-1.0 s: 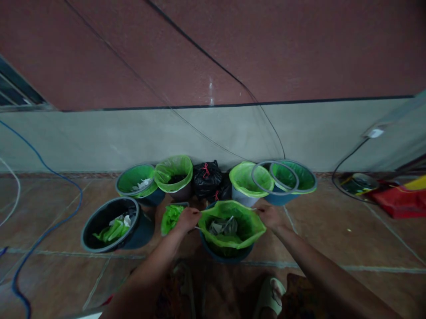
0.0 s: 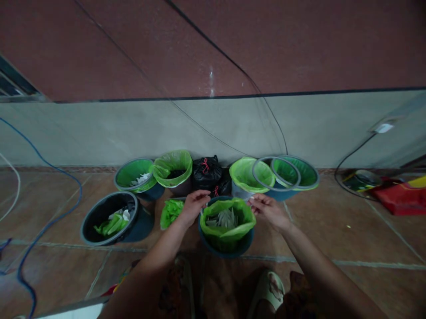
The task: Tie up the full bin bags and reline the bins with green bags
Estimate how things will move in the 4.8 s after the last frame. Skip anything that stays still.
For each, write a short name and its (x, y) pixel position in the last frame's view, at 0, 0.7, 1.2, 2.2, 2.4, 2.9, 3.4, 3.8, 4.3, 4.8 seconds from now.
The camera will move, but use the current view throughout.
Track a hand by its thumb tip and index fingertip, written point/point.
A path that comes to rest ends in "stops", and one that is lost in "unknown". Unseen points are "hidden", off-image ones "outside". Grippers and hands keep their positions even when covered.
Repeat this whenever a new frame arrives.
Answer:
filled green bin bag with white drawstrings: (227, 222) (221, 219) (225, 221) (230, 229) (231, 227) (228, 230) (220, 230) (224, 229) stops
left hand: (212, 199)/(211, 195) (242, 215)/(242, 220) (238, 231)/(232, 235) (230, 216)/(232, 216) (228, 205)/(230, 201) (228, 196)/(228, 191) (218, 192)/(219, 187) (221, 188)/(222, 183) (217, 198)/(223, 191) (225, 205)/(228, 211)

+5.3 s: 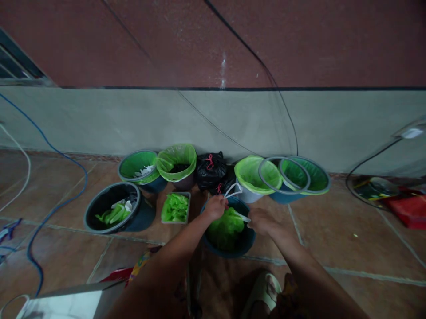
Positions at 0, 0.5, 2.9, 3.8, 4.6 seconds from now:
left hand: (225, 200)/(229, 206) (233, 204)/(234, 211) (233, 216)/(239, 211) (236, 206)/(234, 208) (230, 205)/(229, 209)
right hand: (250, 226)/(251, 226) (233, 211)/(233, 217) unknown

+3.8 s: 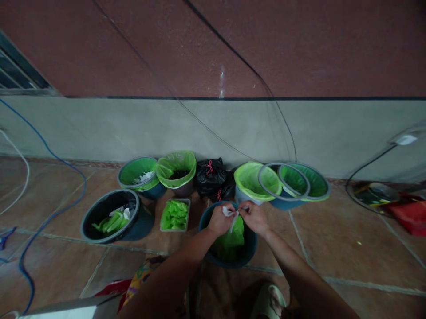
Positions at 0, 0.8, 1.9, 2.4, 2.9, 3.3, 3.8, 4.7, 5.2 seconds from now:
left hand: (236, 213)/(235, 216) (231, 213)/(230, 216) (235, 213)/(232, 217) (241, 222)/(238, 227) (235, 210)/(234, 218) (241, 217)/(237, 217) unknown
right hand: (240, 210)/(237, 210) (243, 213)/(242, 216) (241, 211)/(241, 217) (235, 204)/(232, 201) (236, 214)/(233, 219) (241, 216)/(241, 224) (238, 221)/(239, 226) unknown

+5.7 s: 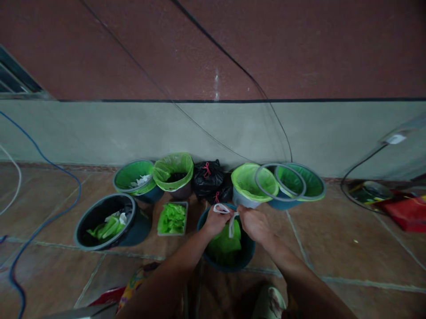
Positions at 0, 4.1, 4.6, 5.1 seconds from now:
filled green bin bag with white drawstrings: (225, 242) (223, 173) stops
left hand: (237, 212)/(232, 215) (205, 201)/(207, 192) unknown
right hand: (243, 213)/(239, 214) (257, 199)/(257, 189) (215, 208)/(211, 205) (175, 215)/(173, 212)

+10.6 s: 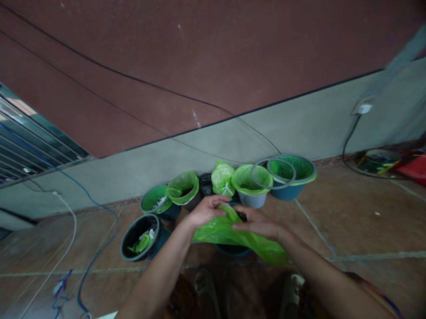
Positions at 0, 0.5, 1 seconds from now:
empty green bin bag: (233, 233) (245, 242) (246, 235)
left hand: (227, 216)/(230, 202) (223, 212)/(235, 205) (198, 215)/(205, 204)
right hand: (233, 226)/(227, 216) (235, 221)/(232, 216) (255, 205)/(255, 205)

